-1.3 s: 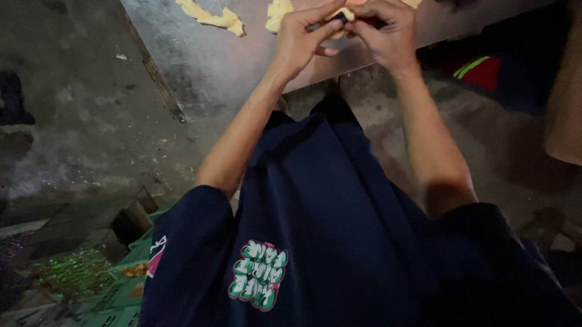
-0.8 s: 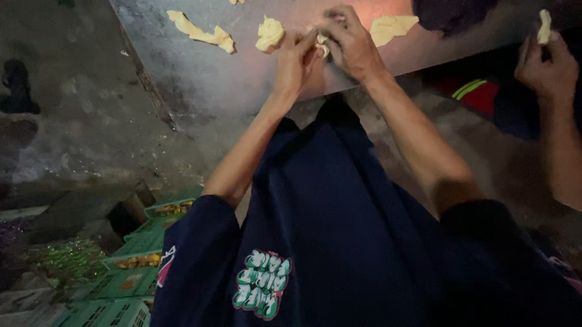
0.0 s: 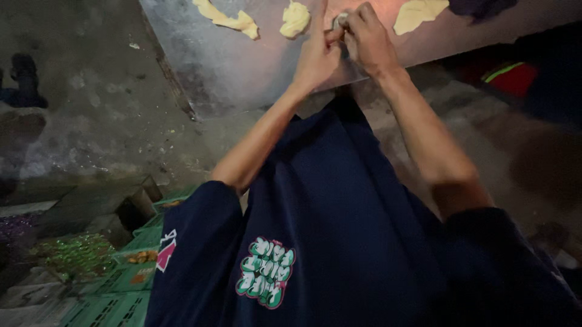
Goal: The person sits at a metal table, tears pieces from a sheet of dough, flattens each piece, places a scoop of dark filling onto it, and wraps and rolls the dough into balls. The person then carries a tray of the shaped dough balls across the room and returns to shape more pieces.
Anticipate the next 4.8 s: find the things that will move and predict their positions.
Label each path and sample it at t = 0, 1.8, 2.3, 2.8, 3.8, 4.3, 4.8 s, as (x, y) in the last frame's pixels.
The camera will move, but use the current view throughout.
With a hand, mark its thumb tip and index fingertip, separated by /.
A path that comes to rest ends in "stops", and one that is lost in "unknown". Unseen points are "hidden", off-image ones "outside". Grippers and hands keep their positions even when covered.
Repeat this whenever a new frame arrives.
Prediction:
lumpy dough piece: (295, 19) (251, 51) (263, 47) (292, 46) (311, 36) (290, 34) (312, 23)
scoop of dark filling: hidden hidden hidden hidden hidden (492, 23) (489, 39)
left hand: (334, 39)/outside (241, 43)/(254, 28) (263, 41)/(267, 30) (290, 36)/(291, 32) (305, 1)/(307, 33) outside/(281, 27) (316, 22)/(319, 14)

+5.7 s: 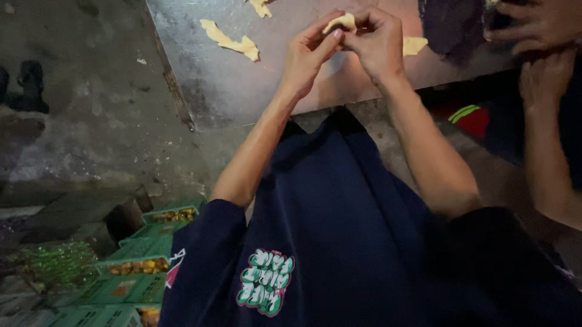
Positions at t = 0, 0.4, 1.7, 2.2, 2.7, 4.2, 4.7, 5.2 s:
lumpy dough piece: (341, 23) (320, 45) (315, 39) (346, 33) (349, 21) hidden hidden hidden
thin dough strip: (230, 42) (230, 42) (230, 42) (230, 42) (230, 42) (229, 73) (207, 67) (222, 54)
left hand: (338, 34)/(341, 11) (324, 52)/(316, 24) (315, 45)/(301, 23) (210, 97)/(211, 89) (220, 79)/(220, 70) (226, 69)/(238, 59) (205, 67)/(213, 54) (218, 44)/(224, 34)
right hand: (343, 32)/(345, 20) (326, 49)/(324, 34) (323, 46)/(319, 33) (352, 31)/(352, 30) (358, 23)/(352, 17) unknown

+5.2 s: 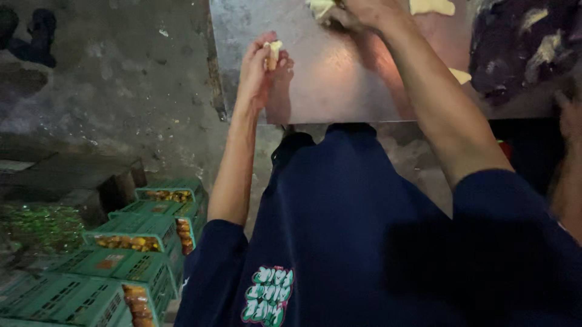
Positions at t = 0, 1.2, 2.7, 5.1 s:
thin dough strip: (274, 54) (266, 52) (260, 58) (355, 68)
ragged dough piece: (320, 9) (306, 26) hidden outside
left hand: (270, 42)/(276, 32) (246, 42)/(270, 29) (274, 52)/(282, 40) (347, 49)/(354, 51)
right hand: (316, 26)/(319, 14) outside (552, 46)/outside unknown

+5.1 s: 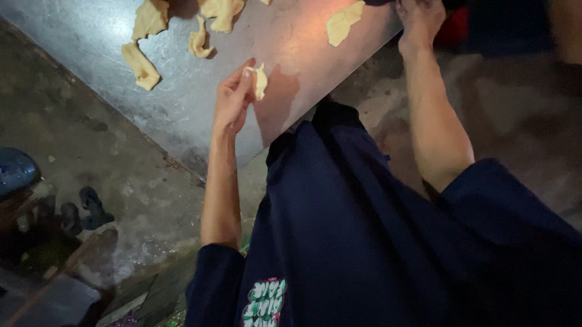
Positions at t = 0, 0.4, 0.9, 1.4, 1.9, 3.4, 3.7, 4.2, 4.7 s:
thin dough strip: (259, 82) (267, 102) (248, 46) (239, 69) (257, 84) (269, 57) (279, 47) (272, 54) (274, 49)
ragged dough piece: (199, 39) (199, 39) (199, 39) hidden hidden (218, 46) (210, 150) (203, 171) (206, 154)
scoop of dark filling: hidden hidden (254, 41) (237, 69) hidden hidden hidden hidden hidden
left hand: (245, 72)/(254, 66) (261, 70)/(263, 101) (252, 43)/(252, 25) (240, 74)/(229, 54) (253, 84)/(242, 70) (213, 34)/(205, 18) (206, 151)/(205, 141) (196, 177)/(194, 170) (198, 160)/(198, 152)

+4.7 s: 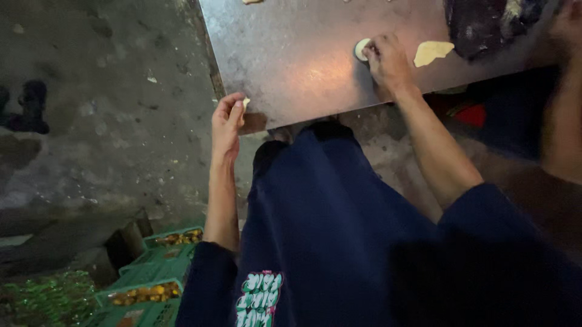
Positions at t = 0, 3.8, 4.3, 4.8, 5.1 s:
flat dough piece: (432, 52) (415, 45) (378, 40) stops
ragged dough piece: (245, 104) (305, 71) (285, 87) (313, 81) (348, 50)
left hand: (240, 103)/(243, 97) (301, 70)/(302, 59) (276, 84)/(285, 75) (312, 51)/(310, 75) (337, 47)/(341, 44)
right hand: (369, 46)/(371, 42) (412, 33)/(417, 34) (421, 66)/(434, 55) (487, 44)/(491, 42) (488, 46)/(484, 43)

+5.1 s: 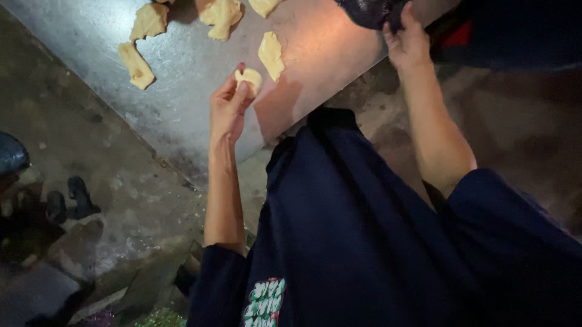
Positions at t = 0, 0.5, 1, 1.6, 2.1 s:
ragged dough piece: (249, 81) (256, 80) (250, 63) (234, 90) (250, 97)
scoop of dark filling: (396, 20) (383, 41) (252, 63) hidden hidden
left hand: (240, 81)/(244, 74) (244, 57)/(257, 67) (246, 68)/(250, 50) (239, 96)/(232, 81) (245, 93)/(238, 83)
right hand: outside (387, 30)/(382, 26) (271, 81)/(271, 73) (241, 95)/(231, 87) (247, 95)/(241, 82)

